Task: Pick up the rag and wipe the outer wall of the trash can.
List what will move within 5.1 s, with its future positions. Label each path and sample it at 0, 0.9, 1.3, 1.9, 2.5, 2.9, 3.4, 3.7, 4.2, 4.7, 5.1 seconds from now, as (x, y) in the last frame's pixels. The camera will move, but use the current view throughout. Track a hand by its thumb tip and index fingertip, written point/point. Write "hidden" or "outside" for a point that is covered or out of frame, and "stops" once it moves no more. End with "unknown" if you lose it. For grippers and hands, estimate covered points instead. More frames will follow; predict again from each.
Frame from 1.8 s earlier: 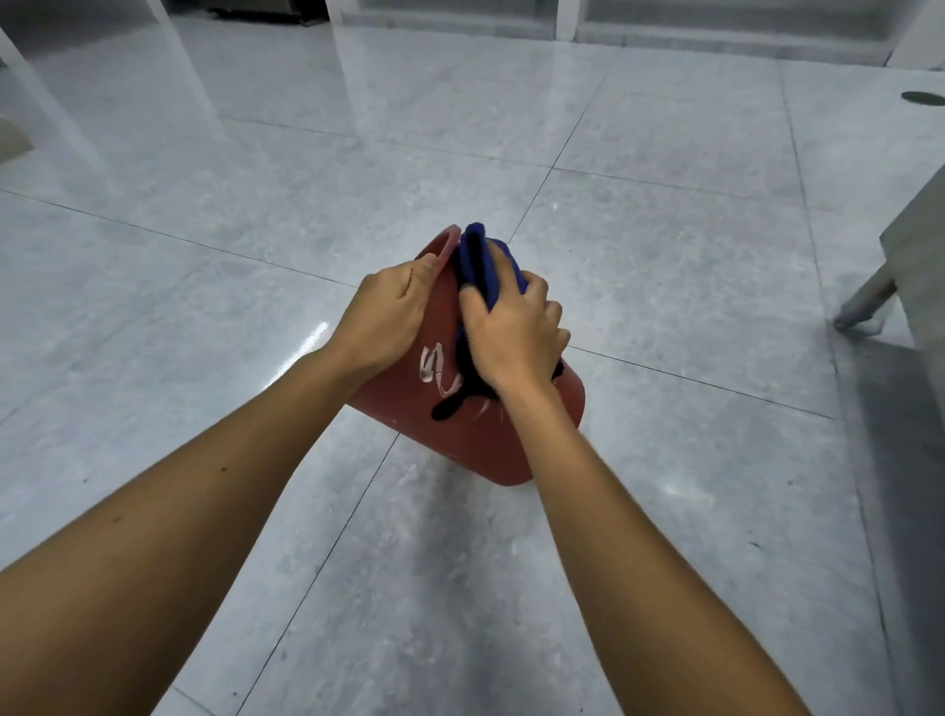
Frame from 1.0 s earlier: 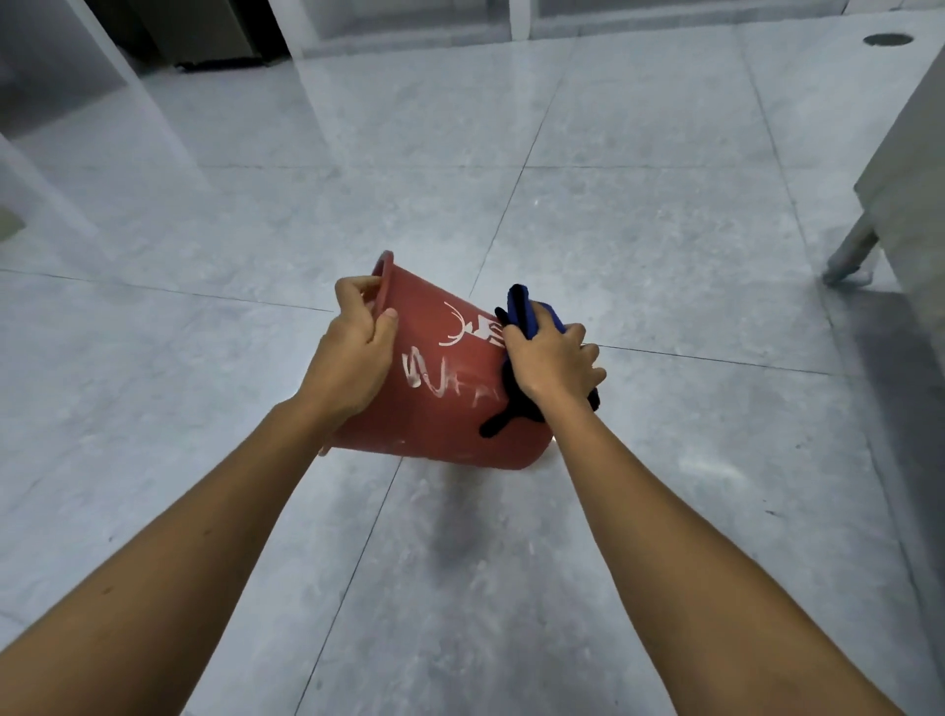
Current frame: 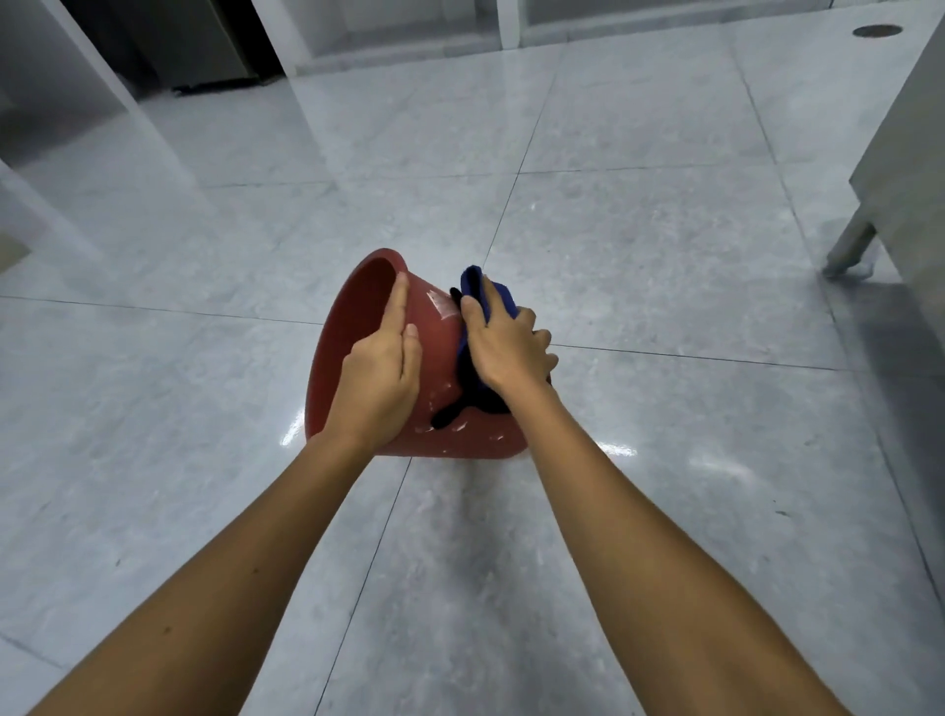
red plastic trash can: (421, 366) (430, 372) (432, 371) (428, 385) (461, 398) (449, 394) (474, 380) (467, 375) (455, 367) (462, 372) (451, 378)
blue rag with black trim: (481, 340) (481, 322) (474, 308) (459, 312) (487, 320) (535, 360) (519, 324) (504, 319) (500, 341) (551, 346) (496, 339)
left hand: (408, 324)/(401, 265) (411, 310)/(416, 257) (422, 311)/(430, 256) (413, 309)/(423, 256) (436, 293)/(444, 255) (362, 361)/(364, 311) (426, 314)/(431, 297) (427, 301)/(436, 259) (404, 297)/(414, 252) (398, 299)/(398, 256) (385, 304)/(390, 266)
right hand: (468, 296)/(486, 277) (468, 275)/(460, 293) (458, 260)/(449, 289) (445, 255)/(435, 285) (467, 271)/(466, 303) (525, 318)/(528, 350) (502, 270)/(505, 278) (488, 274)/(483, 284) (472, 330)/(485, 298) (541, 310)/(545, 316) (472, 315)/(483, 289)

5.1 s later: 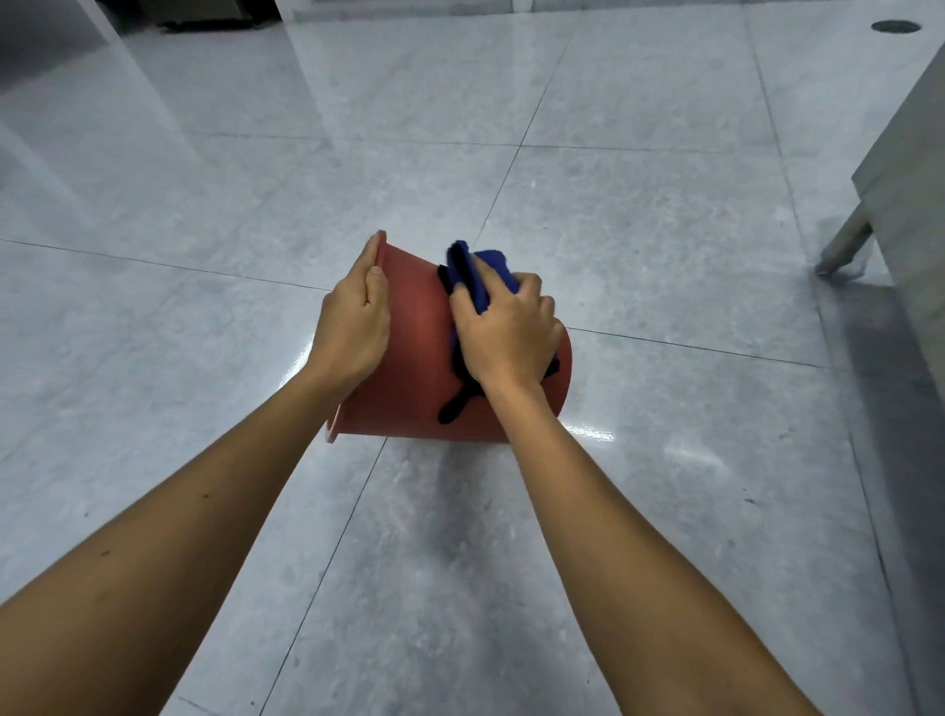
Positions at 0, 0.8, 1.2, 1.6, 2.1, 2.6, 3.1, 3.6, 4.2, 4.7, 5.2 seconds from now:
red plastic trash can: (436, 348) (432, 352) (442, 355) (437, 345) (437, 334) (449, 335) (446, 343) (483, 313) (500, 297) (491, 301) (474, 320)
blue rag with black trim: (484, 312) (453, 290) (527, 337) (534, 323) (471, 326) (467, 296) (526, 321) (526, 280) (505, 257) (537, 292) (563, 313)
left hand: (371, 266)/(379, 227) (373, 255)/(381, 306) (389, 253)/(383, 309) (370, 295)/(380, 279) (373, 260)/(387, 316) (398, 251)/(416, 279) (391, 255)/(401, 296) (447, 225)/(473, 236) (456, 220)/(455, 182) (445, 266)/(450, 305) (406, 285)/(415, 303)
right hand: (461, 285)/(474, 259) (434, 253)/(441, 232) (526, 283)/(522, 311) (522, 283)/(533, 291) (450, 330)/(455, 286) (450, 288)/(452, 250) (513, 285)/(519, 291) (523, 241)/(517, 234) (502, 215)/(498, 204) (530, 249)/(524, 249) (558, 272)/(555, 275)

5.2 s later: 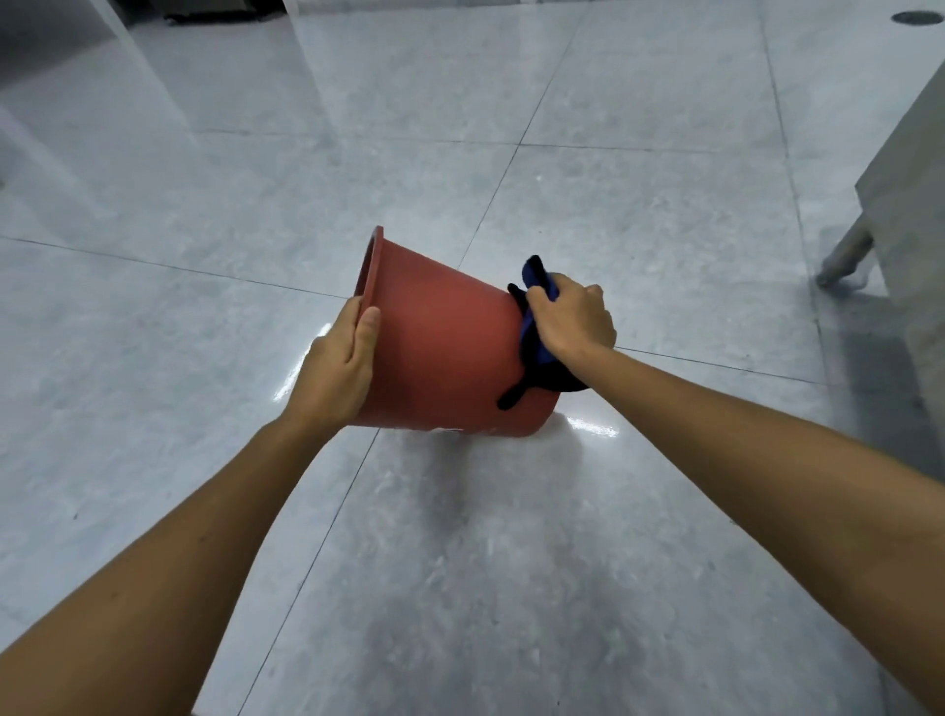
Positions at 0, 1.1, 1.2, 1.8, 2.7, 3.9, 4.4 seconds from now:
red plastic trash can: (446, 340) (432, 359) (433, 351) (465, 349) (457, 351) (437, 372) (456, 343)
blue rag with black trim: (545, 328) (529, 328) (524, 330) (493, 272) (550, 323) (522, 335) (550, 327)
left hand: (374, 305)/(386, 321) (355, 310)/(369, 337) (349, 299)/(365, 337) (413, 296)/(418, 337) (436, 272)/(429, 323) (361, 315)/(375, 327) (412, 306)/(406, 257)
right hand: (539, 287)/(538, 288) (514, 295)/(516, 286) (510, 296)/(506, 280) (478, 234)/(467, 248) (536, 289)/(533, 288) (503, 297)/(502, 284) (540, 291)/(542, 274)

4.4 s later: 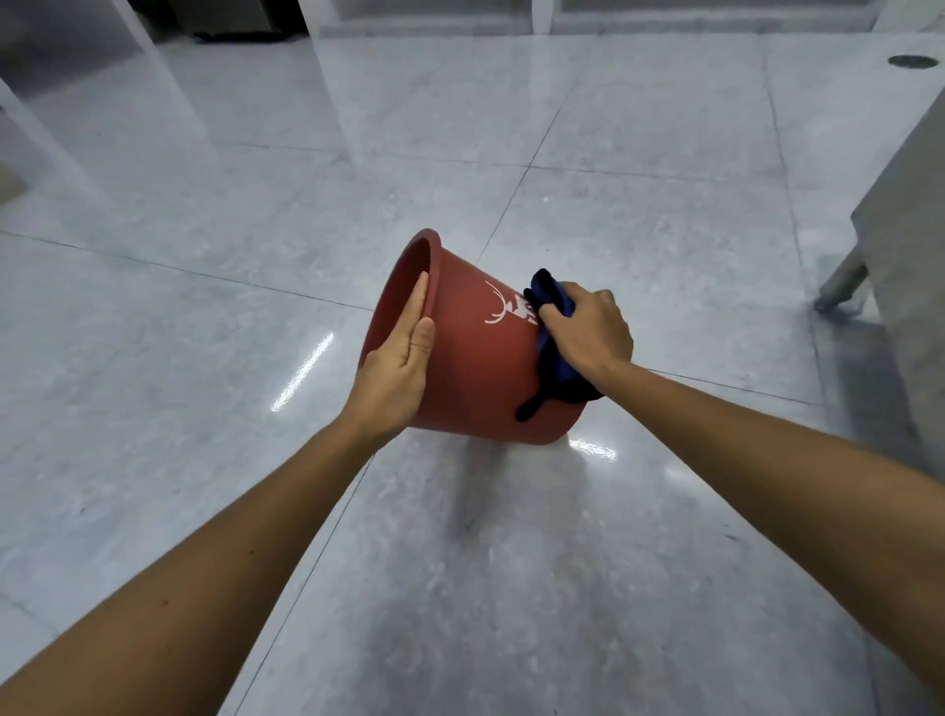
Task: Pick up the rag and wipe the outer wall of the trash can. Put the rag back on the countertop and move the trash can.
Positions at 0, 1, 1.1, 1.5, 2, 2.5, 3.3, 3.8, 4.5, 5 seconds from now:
red plastic trash can: (470, 348) (488, 346) (484, 348) (502, 347) (506, 370) (479, 325) (471, 341) (467, 318) stops
blue rag with black trim: (557, 340) (538, 300) (560, 331) (632, 328) (610, 274) (602, 295) (585, 311) (591, 239) hidden hidden
left hand: (429, 312)/(425, 267) (472, 293)/(479, 254) (460, 292)/(467, 253) (482, 294)/(499, 260) (440, 316)/(422, 284) (415, 333)/(387, 281) (397, 358)/(378, 306) (393, 326)/(370, 292) unknown
right hand: (549, 304)/(551, 288) (536, 264)/(536, 241) (556, 297)/(557, 281) (665, 265)/(642, 280) (585, 208)/(587, 247) (579, 258)/(585, 252) (559, 278)/(566, 267) (573, 199)/(573, 207) unknown

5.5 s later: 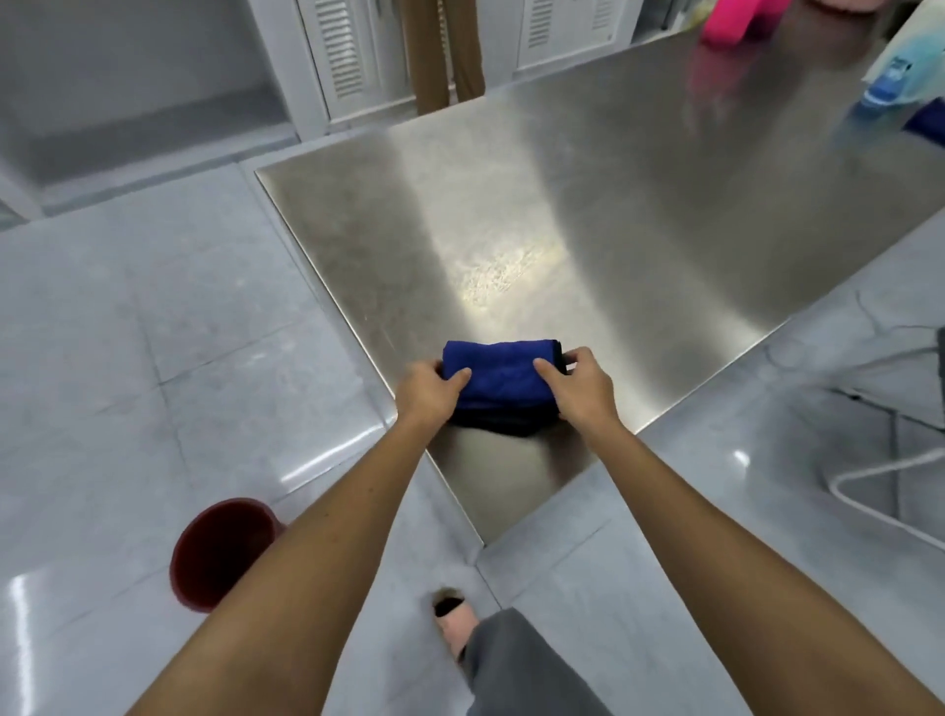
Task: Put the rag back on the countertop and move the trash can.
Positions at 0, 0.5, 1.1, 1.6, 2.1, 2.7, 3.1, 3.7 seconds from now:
red plastic trash can: (226, 554) (226, 554) (226, 554) (226, 554) (222, 553) (318, 669) outside (622, 585)
left hand: (467, 366)/(455, 373) (320, 365)/(290, 328) (109, 564)/(77, 542) (194, 596)/(157, 586) (161, 592)/(138, 557) (229, 650)/(263, 570) outside/(513, 649) (594, 577)/(598, 539)
right hand: (539, 358)/(559, 361) (425, 327)/(419, 288) (204, 482)/(200, 446) (253, 519)/(251, 488) (249, 518)/(250, 487) (373, 703)/(414, 650) outside (674, 612)/(681, 602)

